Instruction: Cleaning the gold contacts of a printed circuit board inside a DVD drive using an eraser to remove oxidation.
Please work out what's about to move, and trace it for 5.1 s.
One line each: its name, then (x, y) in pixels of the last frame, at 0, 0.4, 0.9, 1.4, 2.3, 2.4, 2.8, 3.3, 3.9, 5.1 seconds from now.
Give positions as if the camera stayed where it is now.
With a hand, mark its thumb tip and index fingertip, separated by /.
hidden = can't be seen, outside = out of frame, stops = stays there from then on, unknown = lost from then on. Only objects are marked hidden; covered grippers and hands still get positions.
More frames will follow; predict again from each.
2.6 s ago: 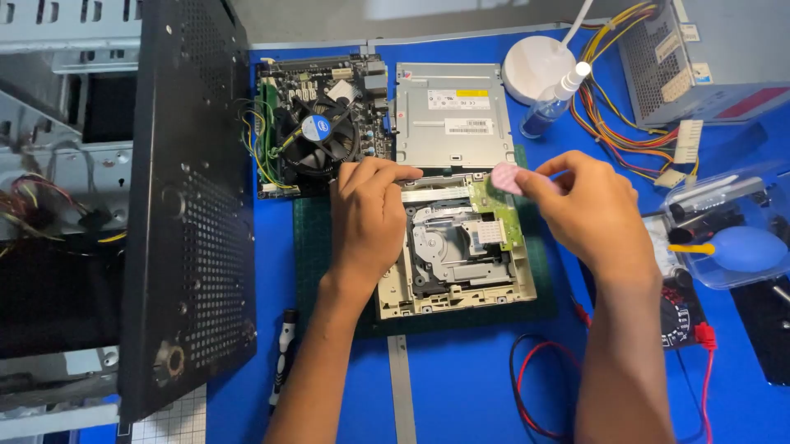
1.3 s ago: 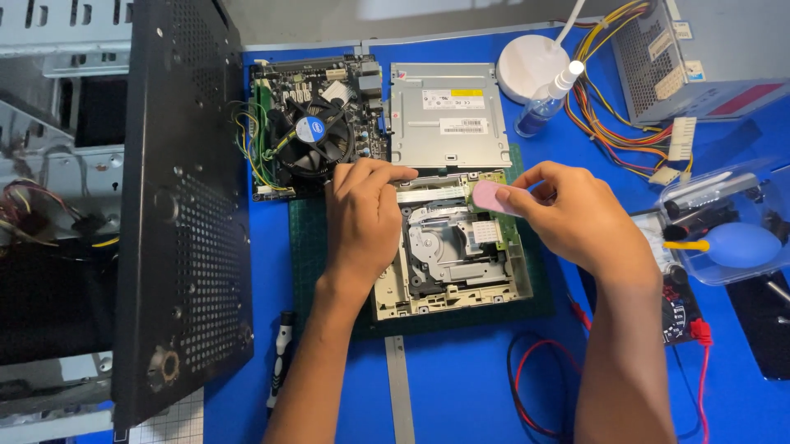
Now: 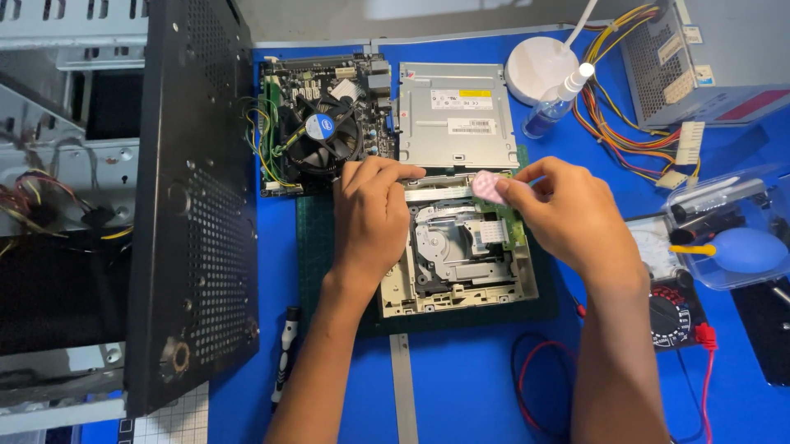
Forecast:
pink cleaning brush: (490, 187) (481, 184) (499, 183) (503, 181) (490, 196) (496, 191) (497, 202) (503, 207) (505, 210) (485, 187)
right hand: (502, 184)/(514, 191) (491, 181)/(506, 186) (507, 181)/(521, 188) (512, 178)/(526, 190) (501, 191)/(511, 199) (506, 188)/(520, 195) (508, 195)/(518, 205) (510, 202)/(522, 215) (511, 204)/(525, 219) (496, 183)/(508, 192)

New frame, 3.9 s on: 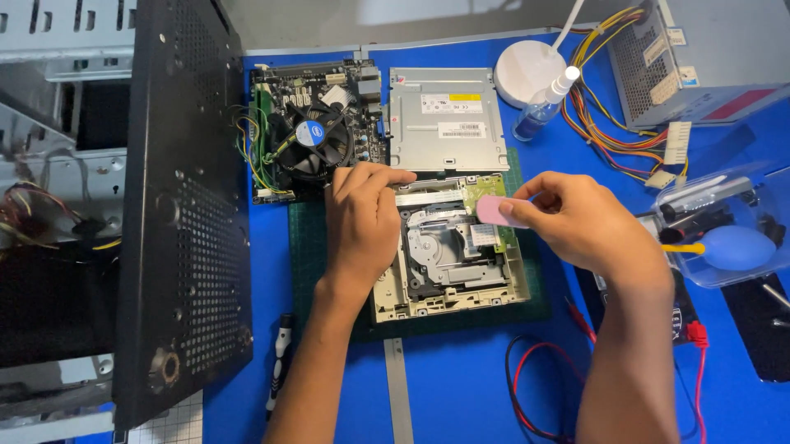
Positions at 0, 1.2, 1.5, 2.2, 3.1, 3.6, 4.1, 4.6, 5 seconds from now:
pink cleaning brush: (496, 211) (476, 189) (477, 192) (480, 203) (492, 179) (495, 174) (478, 190) (481, 205) (493, 203)
right hand: (502, 205)/(516, 219) (486, 185)/(499, 193) (488, 191)/(499, 200) (489, 197)/(498, 208) (507, 174)/(515, 181) (505, 171)/(517, 178) (489, 189)/(498, 196) (489, 199)/(490, 204) (503, 200)/(506, 202)

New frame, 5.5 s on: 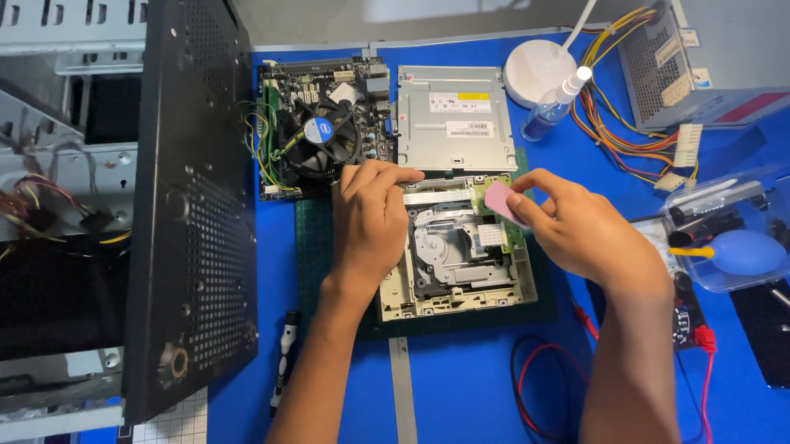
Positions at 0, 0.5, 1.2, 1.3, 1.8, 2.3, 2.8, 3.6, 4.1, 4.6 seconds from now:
pink cleaning brush: (502, 201) (504, 224) (511, 228) (517, 245) (516, 224) (512, 208) (510, 192) (497, 181) (500, 183) (494, 190)
right hand: (511, 197)/(511, 206) (491, 216)/(522, 235) (501, 220)/(525, 232) (498, 241)/(531, 252) (510, 218)/(526, 223) (501, 202)/(528, 214) (521, 188)/(527, 188) (503, 180)/(521, 183) (508, 181)/(525, 181) (502, 188)/(517, 190)

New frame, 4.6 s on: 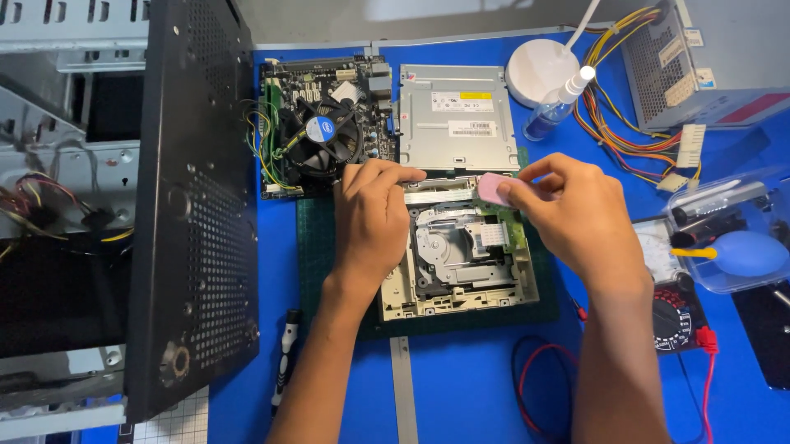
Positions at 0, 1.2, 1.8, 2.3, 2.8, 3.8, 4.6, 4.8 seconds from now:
pink cleaning brush: (496, 189) (510, 194) (507, 186) (490, 184) (495, 193) (511, 180) (498, 194) (497, 202)
right hand: (504, 187)/(518, 189) (520, 192)/(532, 198) (515, 185)/(530, 190) (498, 182)/(519, 184) (500, 190)/(522, 197) (518, 180)/(539, 188) (507, 191)/(524, 197) (504, 201)/(520, 206)

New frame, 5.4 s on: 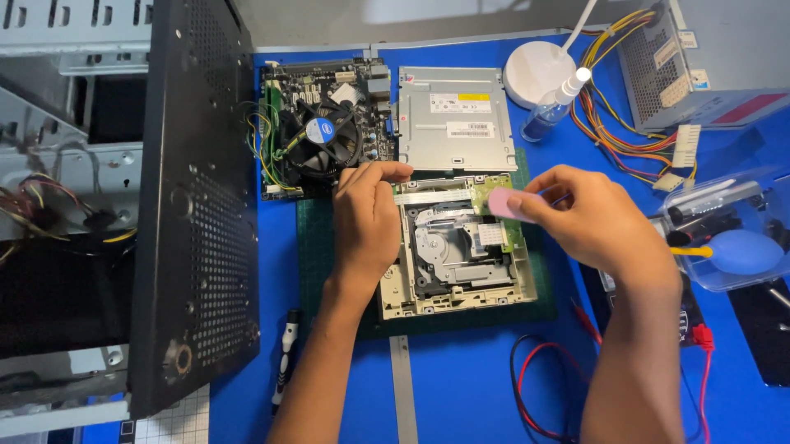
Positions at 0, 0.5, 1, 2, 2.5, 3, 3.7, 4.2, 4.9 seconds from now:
pink cleaning brush: (506, 203) (517, 240) (459, 199) (415, 194) (417, 208) (417, 222) (430, 212) (425, 218) (420, 194)
left hand: (378, 182)/(410, 175) (374, 183)/(410, 170) (381, 184)/(406, 168) (355, 177)/(393, 177) (352, 174)/(396, 180) stops
right hand: (514, 198)/(524, 205) (514, 233)/(526, 247) (465, 196)/(478, 209) (429, 205)/(412, 195) (432, 220)/(415, 205) (432, 231)/(416, 216) (441, 220)/(429, 205) (441, 228)/(422, 218) (429, 205)/(417, 192)

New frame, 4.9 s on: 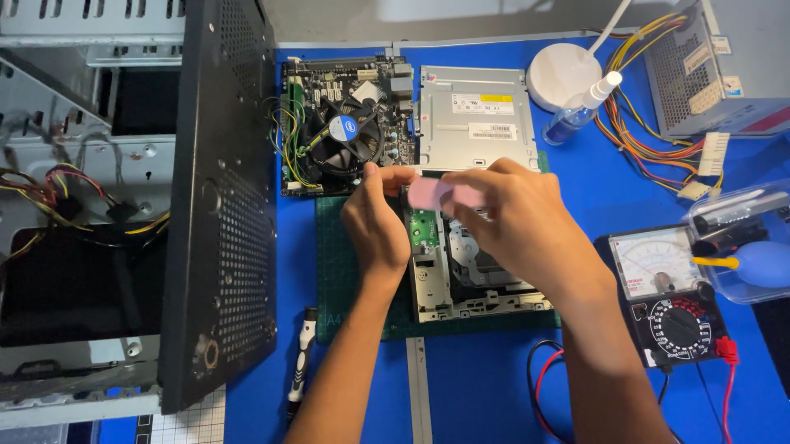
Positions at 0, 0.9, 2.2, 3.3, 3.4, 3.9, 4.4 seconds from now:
pink cleaning brush: (439, 195) (439, 202) (445, 242) (442, 268) (442, 286) (440, 282) (438, 270)
right hand: (449, 205)/(437, 192) (447, 210)/(435, 201) (458, 246)/(432, 239) (440, 282)/(428, 285) (457, 288)/(429, 304) (456, 271)/(427, 291) (456, 259)/(441, 269)

